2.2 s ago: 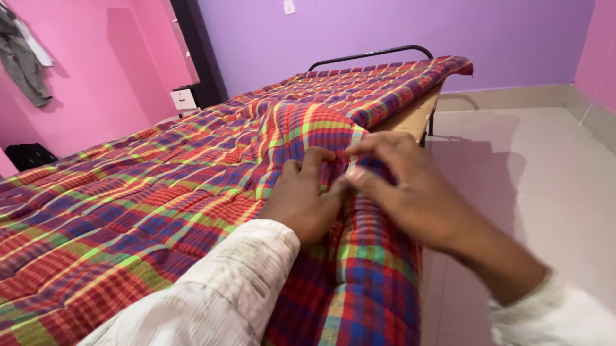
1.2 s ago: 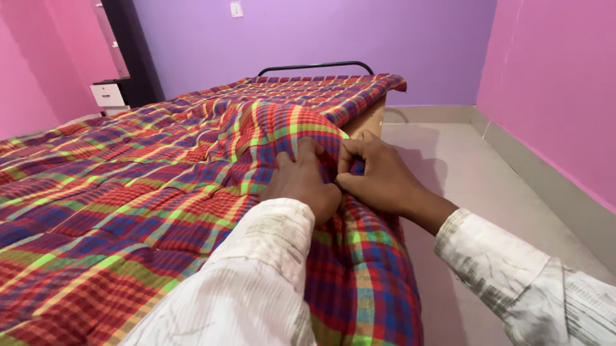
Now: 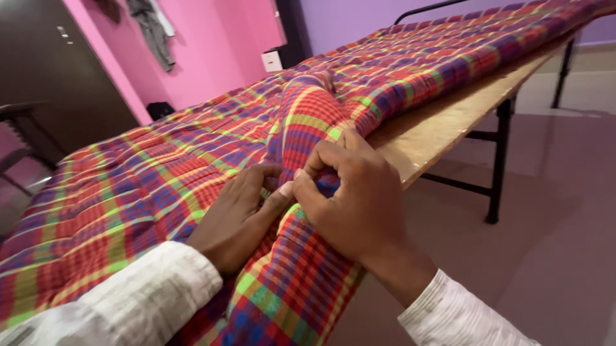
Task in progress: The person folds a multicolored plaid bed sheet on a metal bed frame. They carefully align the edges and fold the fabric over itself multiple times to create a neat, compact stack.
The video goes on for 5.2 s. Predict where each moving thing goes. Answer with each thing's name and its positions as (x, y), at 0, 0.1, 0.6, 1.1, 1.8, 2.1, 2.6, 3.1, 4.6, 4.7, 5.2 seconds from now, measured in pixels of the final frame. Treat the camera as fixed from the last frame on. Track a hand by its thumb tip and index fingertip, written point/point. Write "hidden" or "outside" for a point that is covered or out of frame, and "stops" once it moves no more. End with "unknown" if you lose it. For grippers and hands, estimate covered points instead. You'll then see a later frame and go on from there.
multicolored plaid quilted bed sheet: (265, 135) (268, 135) (231, 114) (213, 109) (223, 101) (241, 87) (241, 83) (248, 81) (221, 113) (218, 117) (223, 128)
left hand: (292, 188)/(275, 175) (293, 184)/(275, 180) (308, 109)/(280, 101) (313, 113)/(302, 95) (304, 131)/(291, 95) (274, 138)/(278, 106) (272, 132)/(278, 104) (283, 129)/(284, 107) (294, 121)/(288, 97) stops
right hand: (297, 175)/(317, 177) (303, 172)/(322, 175) (292, 181)/(305, 184) (328, 135)/(323, 149) (301, 133)/(308, 143) (301, 135)/(315, 142) (292, 136)/(323, 139) (303, 153)/(313, 135) (308, 142)/(316, 129) (310, 141)/(319, 130) (313, 139)/(320, 126)

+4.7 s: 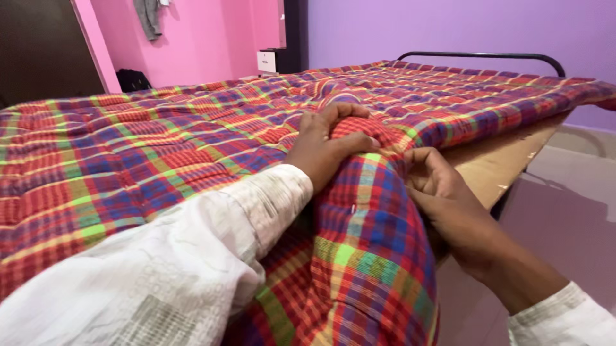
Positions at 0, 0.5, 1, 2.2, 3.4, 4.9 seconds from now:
multicolored plaid quilted bed sheet: (269, 125) (277, 140) (261, 155) (277, 132) (302, 117) (285, 126)
left hand: (370, 149)/(359, 117) (372, 144)/(359, 114) (371, 150)/(359, 119) (427, 220)/(428, 167) (416, 194)/(408, 159) (415, 204)/(419, 167)
right hand: (392, 177)/(394, 163) (400, 176)/(397, 159) (398, 186)/(393, 172) (437, 169)/(461, 165) (410, 184)/(398, 177) (430, 182)/(415, 190)

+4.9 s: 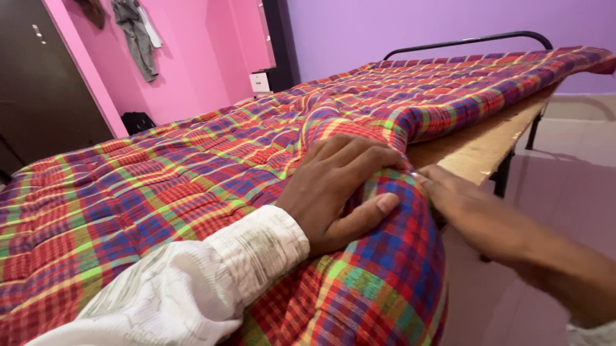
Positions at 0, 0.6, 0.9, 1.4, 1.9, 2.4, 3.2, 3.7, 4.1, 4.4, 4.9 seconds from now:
multicolored plaid quilted bed sheet: (269, 139) (274, 140) (271, 139) (275, 143) (289, 135) (278, 131) (283, 124) (306, 127) (328, 123) (343, 126) (348, 121)
left hand: (391, 200)/(396, 164) (381, 187)/(386, 153) (379, 187)/(384, 146) (401, 210)/(411, 176) (402, 203)/(405, 154) (394, 200)/(396, 159) (397, 224)/(403, 165) (396, 239)/(397, 172) (422, 249)/(417, 197) (408, 232)/(389, 168) (405, 234)/(391, 182)
right hand: (418, 178)/(408, 187) (420, 173)/(390, 176) (420, 156)/(407, 162) (523, 105)/(514, 115) (424, 153)/(428, 146) (426, 156)/(437, 160) (469, 169)/(455, 178) (458, 185)/(473, 157) (454, 182)/(486, 165) (468, 196)/(492, 156) (456, 175)/(471, 157)

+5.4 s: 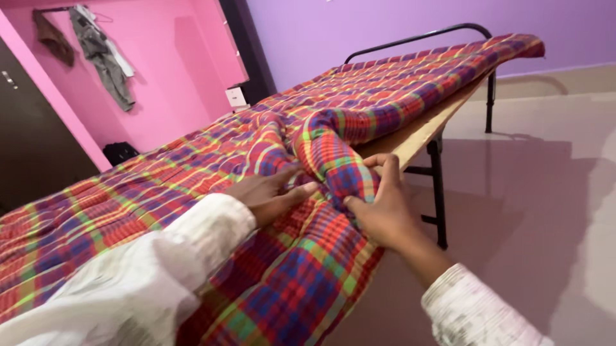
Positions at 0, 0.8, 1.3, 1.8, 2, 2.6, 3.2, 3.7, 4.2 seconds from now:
multicolored plaid quilted bed sheet: (236, 154) (237, 152) (228, 148) (277, 129) (274, 127) (233, 165) (240, 156) (240, 151) (247, 148)
left hand: (311, 187)/(294, 166) (325, 176)/(319, 185) (317, 165)/(305, 160) (327, 160)/(313, 144) (324, 160)/(312, 146) (318, 164)/(302, 150) (315, 165)/(302, 154) (318, 166)/(304, 158) (315, 157)/(316, 156)
right hand: (347, 201)/(370, 163) (365, 176)/(367, 179) (355, 146)/(349, 163) (357, 147)/(355, 163) (357, 145)/(357, 159) (360, 149)/(351, 158) (341, 155)/(338, 165) (367, 141)/(359, 151) (335, 175)/(353, 143)

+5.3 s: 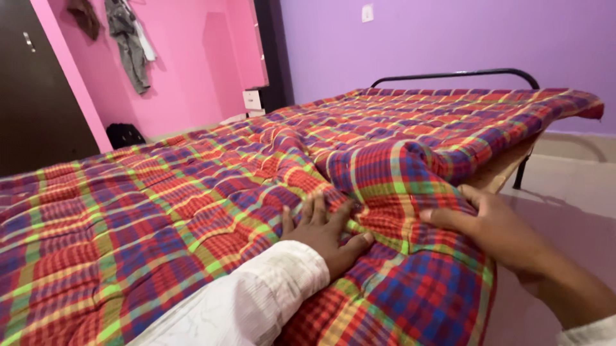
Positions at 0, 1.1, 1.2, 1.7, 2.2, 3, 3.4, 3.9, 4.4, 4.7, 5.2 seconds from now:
multicolored plaid quilted bed sheet: (252, 168) (265, 172) (277, 173) (289, 172) (301, 176) (299, 162) (319, 143) (340, 139) (284, 150) (282, 153) (293, 151)
left hand: (371, 238)/(349, 202) (390, 264)/(365, 207) (386, 263)/(363, 210) (347, 230)/(336, 215) (339, 192)/(330, 184) (411, 188)/(389, 151) (424, 159)/(394, 161) (405, 160)/(383, 162) (400, 156)/(367, 157) (399, 155)/(366, 151) (397, 152)/(371, 154)
right hand: (421, 213)/(450, 194) (453, 180)/(427, 184) (459, 185)/(430, 189) (448, 211)/(420, 204) (461, 227)/(425, 231) (425, 193)/(427, 214) (430, 175)/(402, 191) (423, 198)/(422, 208) (433, 192)/(426, 202) (411, 191)/(404, 193) (402, 186)/(389, 199)

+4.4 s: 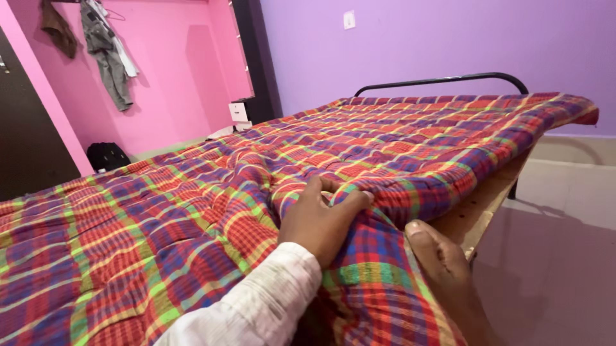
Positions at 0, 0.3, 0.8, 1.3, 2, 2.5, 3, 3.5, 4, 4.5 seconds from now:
multicolored plaid quilted bed sheet: (236, 187) (233, 192) (243, 193) (242, 195) (243, 194) (226, 186) (240, 186) (236, 187) (243, 189) (252, 191)
left hand: (367, 198)/(333, 194) (365, 197)/(330, 188) (363, 194)/(336, 192) (362, 192)/(340, 187) (353, 190)/(339, 176) (382, 215)/(332, 179) (367, 203)/(332, 169) (368, 207)/(337, 171) (362, 205)/(337, 172) (359, 199)/(338, 171)
right hand: (411, 231)/(404, 240) (385, 232)/(379, 229) (371, 232)/(361, 240) (413, 213)/(391, 237) (385, 207)/(412, 201) (374, 168)/(375, 153) (387, 200)/(368, 212) (416, 210)/(419, 230) (399, 228)/(386, 216) (401, 221)/(379, 225)

